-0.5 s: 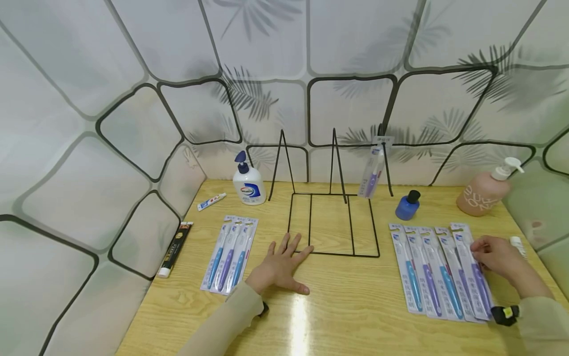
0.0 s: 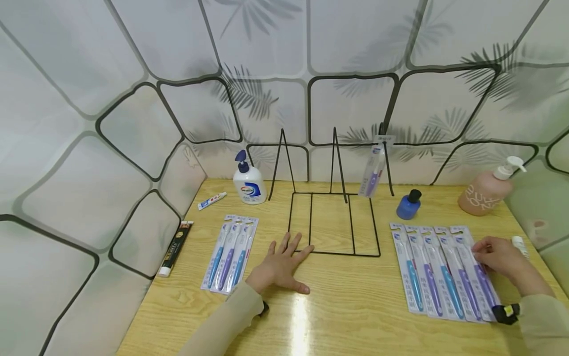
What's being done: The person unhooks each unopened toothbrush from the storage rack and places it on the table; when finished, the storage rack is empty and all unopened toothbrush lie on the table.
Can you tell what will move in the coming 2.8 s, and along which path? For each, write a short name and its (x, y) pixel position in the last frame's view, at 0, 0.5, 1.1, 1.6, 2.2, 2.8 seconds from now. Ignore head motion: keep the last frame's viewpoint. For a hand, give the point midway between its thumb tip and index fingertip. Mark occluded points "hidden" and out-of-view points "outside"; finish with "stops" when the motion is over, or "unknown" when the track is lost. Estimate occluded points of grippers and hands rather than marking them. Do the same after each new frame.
packaged purple toothbrush: (375, 167) (375, 167) (375, 167) (373, 164) (404, 174) hidden

